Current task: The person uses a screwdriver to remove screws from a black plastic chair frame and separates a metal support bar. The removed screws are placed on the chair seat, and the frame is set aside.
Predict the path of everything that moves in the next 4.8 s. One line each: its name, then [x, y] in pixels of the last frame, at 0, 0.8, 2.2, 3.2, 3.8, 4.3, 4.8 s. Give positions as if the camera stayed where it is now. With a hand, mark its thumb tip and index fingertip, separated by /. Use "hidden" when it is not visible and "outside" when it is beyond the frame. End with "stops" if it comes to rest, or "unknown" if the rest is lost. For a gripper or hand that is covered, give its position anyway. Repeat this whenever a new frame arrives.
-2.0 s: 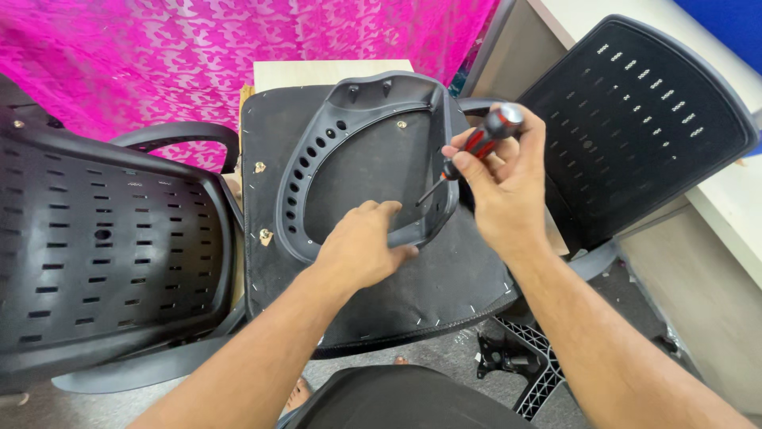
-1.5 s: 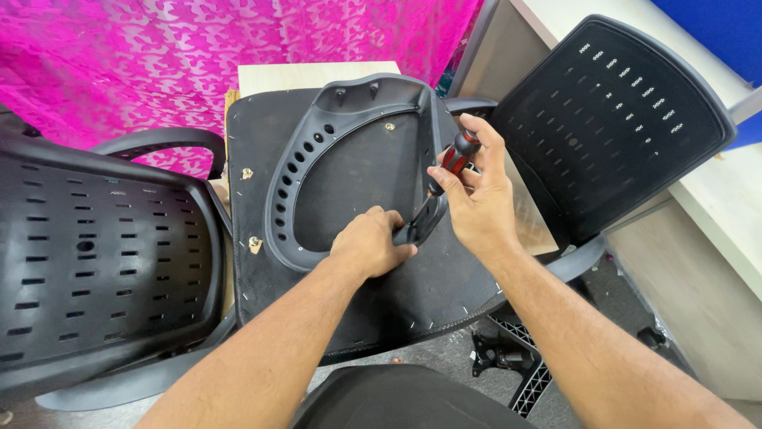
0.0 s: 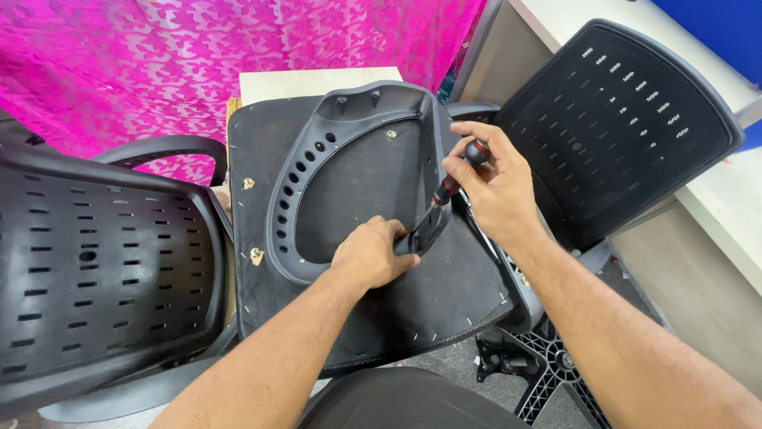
red and black screwdriver: [448, 188] [437, 187] [440, 181] [435, 180] [436, 181] [437, 179] [444, 174]
left hand: [416, 262]/[402, 232] [417, 261]/[403, 231] [414, 260]/[399, 230] [412, 258]/[397, 227] [414, 259]/[398, 228] [415, 253]/[399, 229] [401, 238]/[404, 222]
right hand: [448, 166]/[453, 136] [439, 168]/[443, 130] [447, 164]/[458, 119] [429, 168]/[442, 134] [431, 168]/[441, 126] [430, 173]/[441, 130] [442, 161]/[457, 115]

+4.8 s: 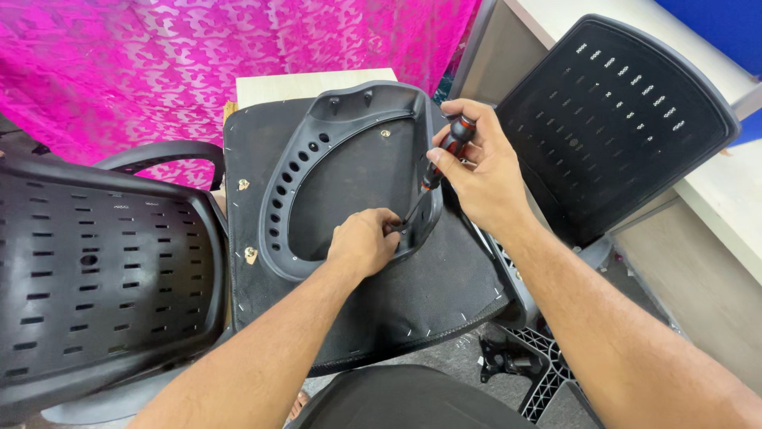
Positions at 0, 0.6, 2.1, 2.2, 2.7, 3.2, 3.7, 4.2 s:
red and black screwdriver: [436, 172] [473, 158] [492, 171] [494, 173] [505, 182] [513, 181] [515, 180] [503, 190]
left hand: [396, 236]/[399, 221] [403, 230]/[397, 223] [406, 229]/[395, 224] [404, 227]/[392, 222] [403, 227]/[392, 223] [372, 199]/[370, 188] [372, 198]/[375, 193] [302, 191]/[273, 160]
right hand: [433, 159]/[446, 113] [483, 135]/[516, 94] [506, 149]/[540, 108] [510, 152]/[544, 111] [524, 159]/[559, 122] [526, 158]/[563, 119] [529, 157]/[567, 117] [511, 153]/[546, 109]

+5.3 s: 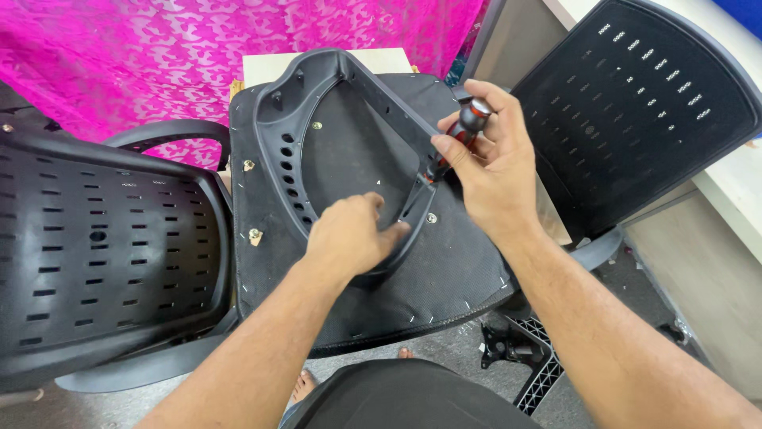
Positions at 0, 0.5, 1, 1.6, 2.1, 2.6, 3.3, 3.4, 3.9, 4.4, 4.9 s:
red and black screwdriver: [443, 160] [422, 166] [411, 165] [419, 164] [414, 163] [417, 165] [414, 165] [421, 167] [420, 163] [411, 161] [413, 162]
left hand: [401, 227]/[376, 211] [417, 254]/[387, 225] [417, 253]/[387, 224] [418, 254]/[388, 226] [416, 253]/[387, 230] [417, 255]/[389, 231] [418, 256]/[387, 236] [418, 255]/[389, 235] [415, 255]/[388, 237] [412, 254]/[383, 233] [418, 247]/[385, 225]
right hand: [436, 142]/[467, 86] [410, 150]/[434, 98] [400, 153]/[412, 101] [412, 147]/[421, 103] [416, 140]/[412, 97] [411, 141]/[415, 108] [417, 142]/[425, 94] [430, 141]/[413, 103] [431, 143]/[429, 93] [411, 145]/[416, 97] [409, 145]/[415, 95]

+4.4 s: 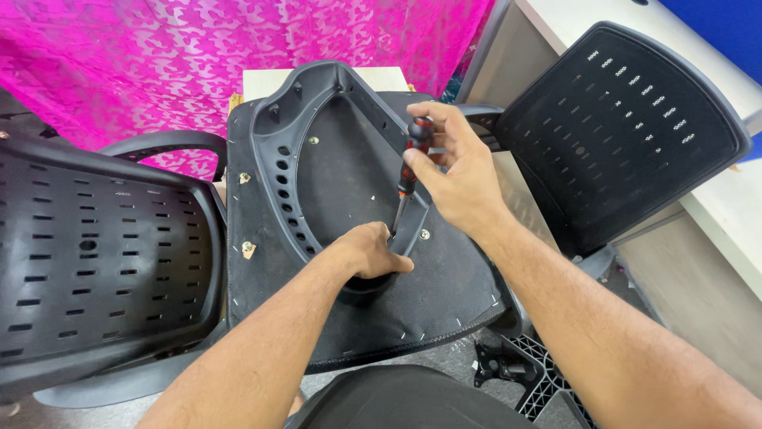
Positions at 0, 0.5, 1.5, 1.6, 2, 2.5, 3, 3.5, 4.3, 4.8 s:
black plastic armrest frame: [282, 178] [282, 178] [282, 178] [284, 179] [283, 181] [282, 178] [282, 178] [284, 181] [278, 220] [302, 228]
red and black screwdriver: [408, 176] [411, 177] [446, 166] [446, 170] [443, 170] [445, 167] [476, 168] [504, 207] [457, 291] [473, 247]
left hand: [408, 267]/[380, 245] [414, 260]/[383, 238] [414, 251]/[389, 249] [408, 245]/[390, 244] [398, 235]/[396, 232] [389, 214]/[381, 216] [359, 191]/[362, 188] [312, 190]/[305, 156] [291, 218]/[241, 171] [314, 238]/[240, 204]
right hand: [409, 161]/[414, 116] [407, 161]/[413, 114] [449, 141]/[468, 101] [445, 145]/[462, 107] [444, 149]/[461, 110] [451, 144]/[471, 107] [480, 148]/[506, 110] [502, 152]/[504, 120] [413, 242]/[419, 222] [443, 201]/[453, 182]

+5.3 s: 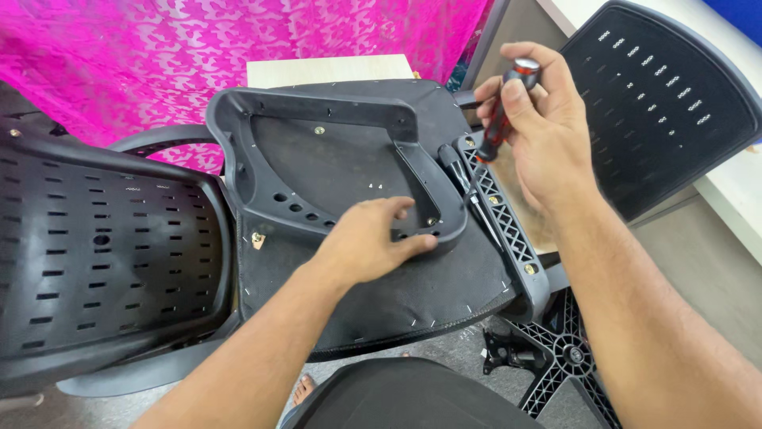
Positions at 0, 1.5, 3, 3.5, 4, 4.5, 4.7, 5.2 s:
red and black screwdriver: [491, 141] [462, 165] [459, 169] [456, 168] [461, 165] [464, 163] [459, 159] [474, 139]
left hand: [429, 246]/[407, 205] [453, 254]/[431, 219] [448, 261]/[427, 226] [447, 263]/[426, 227] [447, 261]/[425, 224] [448, 260]/[424, 226] [447, 258]/[424, 223] [442, 223]/[433, 211]
right hand: [509, 86]/[506, 59] [460, 126]/[470, 85] [461, 131]/[464, 101] [458, 136]/[460, 104] [458, 132]/[463, 101] [471, 130]/[467, 89] [468, 132]/[465, 90] [478, 112]/[494, 58]

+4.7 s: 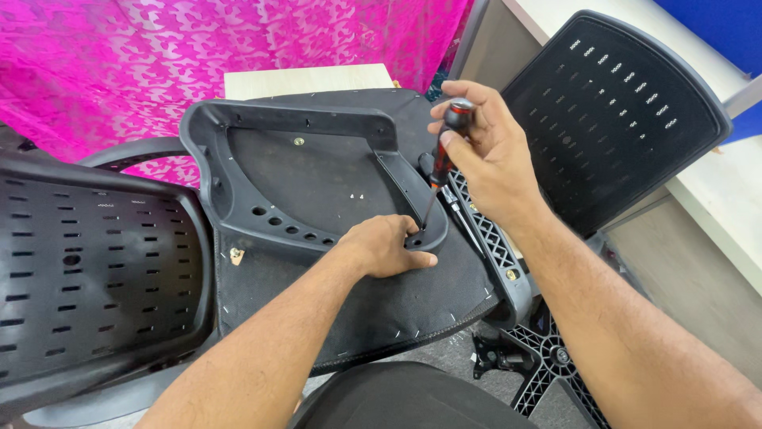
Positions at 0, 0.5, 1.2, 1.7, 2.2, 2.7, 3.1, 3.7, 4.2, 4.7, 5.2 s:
red and black screwdriver: [441, 167] [455, 147] [500, 175] [506, 180] [509, 182] [490, 255] [491, 263] stops
small silver screw: hidden [421, 215] [381, 201] [355, 192] [354, 191] [363, 178] [362, 175] hidden hidden hidden [354, 189]
left hand: [433, 264]/[409, 230] [427, 229]/[418, 217] [418, 209]/[408, 207] [350, 192]/[353, 187] [353, 203]/[352, 189] [328, 210]/[320, 206] [357, 174]/[365, 169] [347, 179]/[349, 177] [333, 176]/[334, 176] [337, 179]/[340, 178] [348, 189]/[351, 185]
right hand: [448, 141]/[444, 100] [457, 121]/[471, 69] [509, 140]/[534, 95] [516, 144]/[541, 102] [520, 147]/[546, 106] [445, 218]/[452, 196] [439, 224]/[450, 199] stops

